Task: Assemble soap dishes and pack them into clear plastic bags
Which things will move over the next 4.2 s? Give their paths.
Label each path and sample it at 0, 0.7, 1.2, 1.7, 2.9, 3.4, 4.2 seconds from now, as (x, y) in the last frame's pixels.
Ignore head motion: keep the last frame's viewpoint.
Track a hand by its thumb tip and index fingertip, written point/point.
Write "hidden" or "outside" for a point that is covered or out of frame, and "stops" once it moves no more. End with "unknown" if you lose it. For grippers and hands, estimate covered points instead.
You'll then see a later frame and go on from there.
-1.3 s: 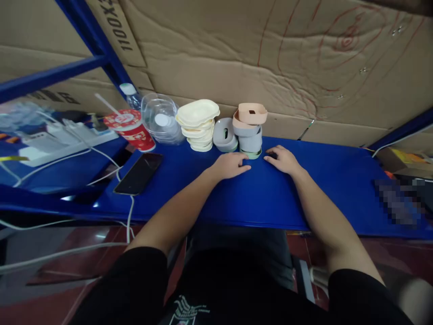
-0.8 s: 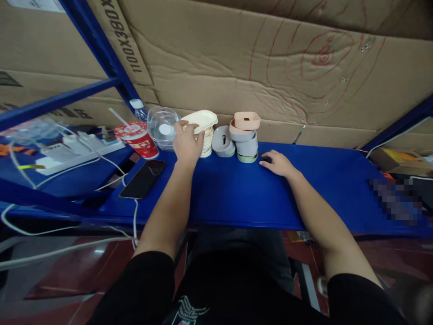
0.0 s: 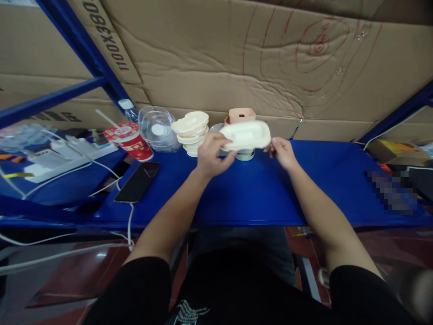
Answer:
cream soap dish base: (246, 135) (256, 175) (250, 176) (248, 177) hidden hidden hidden
pink slotted soap dish tray: (242, 115) (242, 115) (243, 114) (260, 140) (247, 174) stops
left hand: (234, 151)/(229, 142) (250, 180)/(239, 178) (245, 178)/(236, 175) (254, 167)/(244, 132) (217, 137)/(214, 135) (173, 142)/(172, 134) (157, 129)/(158, 122)
right hand: (270, 139)/(265, 147) (261, 147)/(262, 140) (250, 125)/(248, 118) (274, 144)/(271, 145) (254, 171)/(268, 176) stops

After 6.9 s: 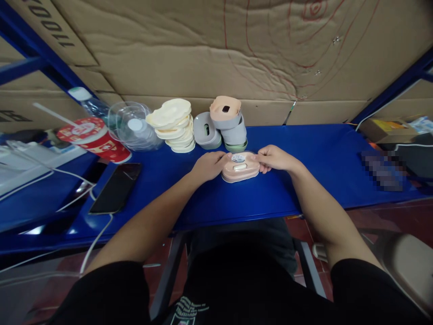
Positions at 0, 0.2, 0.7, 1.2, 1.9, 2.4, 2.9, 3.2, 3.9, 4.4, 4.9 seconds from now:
pink slotted soap dish tray: (240, 169) (240, 167) (242, 165) (247, 166) (314, 134) stops
clear plastic lid: (240, 162) (239, 161) (241, 158) (247, 162) (315, 132) stops
cream soap dish base: (169, 113) (169, 113) (169, 113) (169, 113) (169, 113) (172, 112) (175, 113) (168, 93) (243, 155) (239, 167) (241, 170)
left hand: (231, 154)/(230, 163) (229, 155)/(230, 159) (230, 155)/(227, 160) (234, 162)/(231, 159) (205, 136)/(198, 124) (195, 130)/(173, 111) (179, 128)/(174, 122) (178, 122)/(171, 118) (228, 162)/(226, 162) (227, 162)/(228, 155) (232, 170)/(232, 161)
right hand: (246, 156)/(259, 166) (245, 159)/(261, 164) (250, 152)/(263, 158) (243, 173)/(239, 156) (271, 145)/(271, 132) (276, 141)/(285, 129) (260, 154)/(262, 143) (258, 153)/(260, 140) (251, 158)/(240, 148) (259, 154)/(243, 146) (241, 129)/(237, 122)

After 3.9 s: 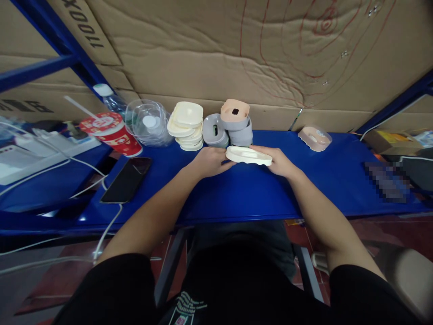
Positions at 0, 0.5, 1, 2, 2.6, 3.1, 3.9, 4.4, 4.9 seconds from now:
cream soap dish base: (249, 156) (244, 168) (245, 171) (248, 177) (248, 177) hidden hidden hidden hidden
pink slotted soap dish tray: (235, 111) (235, 111) (235, 111) (240, 130) (247, 167) (242, 169) stops
clear plastic lid: (147, 120) (147, 120) (147, 120) (147, 120) (147, 120) (147, 120) (151, 114) (142, 97) (248, 140)
left hand: (234, 162)/(231, 162) (233, 162)/(234, 156) (237, 171)/(237, 162) (240, 154)/(217, 112) (241, 182)/(241, 156) (227, 154)/(222, 138) (158, 127)/(155, 118) (154, 110)/(141, 97) (227, 146)/(233, 133)
right hand: (256, 160)/(246, 149) (263, 157)/(248, 148) (249, 131)/(245, 125) (268, 114)/(258, 125) (259, 161)/(268, 170) (254, 162)/(263, 169) (252, 162)/(263, 166) (251, 161)/(262, 165) (256, 149)/(260, 129)

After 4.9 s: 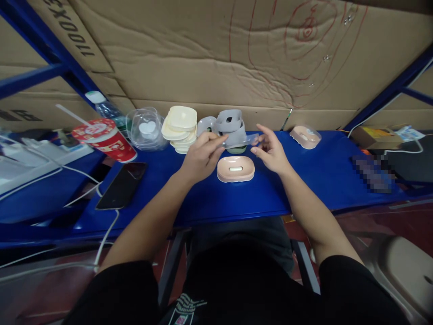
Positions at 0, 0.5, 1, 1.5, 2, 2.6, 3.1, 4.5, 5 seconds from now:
pink slotted soap dish tray: (305, 137) (305, 137) (305, 137) (305, 137) (305, 137) (305, 137) (278, 149) (303, 142) (303, 142)
clear plastic lid: (306, 135) (306, 135) (306, 135) (306, 135) (306, 135) (306, 135) (279, 146) (304, 139) (304, 139)
pink slotted soap dish tray: (235, 169) (235, 169) (239, 170) (238, 169) (239, 168) (238, 166) (307, 137) (321, 138) (321, 138)
clear plastic lid: (241, 141) (239, 162) (240, 163) (238, 162) (239, 161) (238, 161) (308, 135) (322, 137) (322, 137)
cream soap dish base: (182, 117) (182, 117) (182, 117) (182, 117) (182, 117) (182, 117) (182, 117) (181, 117) (189, 112)
left hand: (222, 148)/(227, 135) (237, 182)/(233, 148) (236, 178)/(233, 156) (232, 183)/(231, 154) (233, 179)/(231, 151) (234, 178)/(231, 150) (230, 175)/(229, 152) (181, 135)/(179, 131) (188, 128)/(180, 124)
right hand: (249, 150)/(252, 130) (246, 149)/(256, 162) (248, 157)/(257, 170) (243, 157)/(256, 166) (244, 156)/(256, 163) (239, 174)/(234, 154) (280, 155)/(280, 143) (263, 144)/(270, 132) (266, 141)/(275, 130)

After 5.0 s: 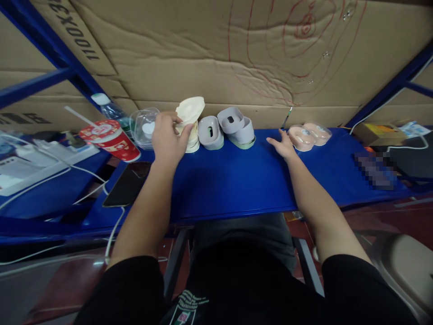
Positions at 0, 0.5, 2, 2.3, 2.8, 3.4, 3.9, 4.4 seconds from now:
cream soap dish base: (189, 111) (237, 152) (242, 175) stops
gray slotted soap dish tray: (231, 119) (231, 119) (231, 121) (232, 127) (226, 135) (231, 146) (243, 149) (244, 160)
left hand: (189, 127)/(181, 123) (218, 141)/(214, 141) (228, 148)/(231, 143) (231, 153)/(233, 150) (229, 149)/(226, 148) (238, 163)/(227, 165) (237, 160)/(223, 159) (228, 158)/(221, 166)

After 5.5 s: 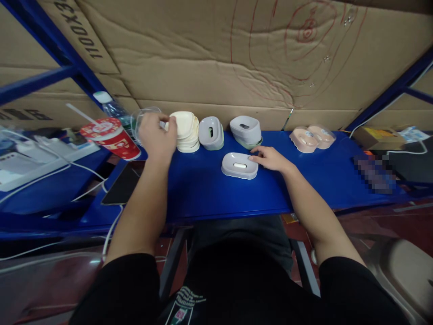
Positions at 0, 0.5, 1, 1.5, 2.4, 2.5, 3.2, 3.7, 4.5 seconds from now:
clear plastic lid: (149, 117) (153, 119) (148, 106) (231, 135) (241, 158) (241, 158) (240, 157) (238, 164) (240, 163)
left hand: (176, 121)/(172, 125) (163, 132)/(161, 133) (154, 118)/(151, 117) (217, 135)/(216, 138) (234, 169)/(235, 146) (233, 166)/(235, 146) (230, 170)/(235, 148) (228, 177)/(234, 158) (231, 177)/(234, 154)
right hand: (249, 158)/(250, 155) (249, 158)/(250, 155) (249, 158)/(250, 155) (251, 153)/(250, 143) (254, 146)/(260, 153) (253, 148)/(260, 154) (254, 151)/(259, 159) (249, 162)/(258, 170) (252, 162)/(259, 161)

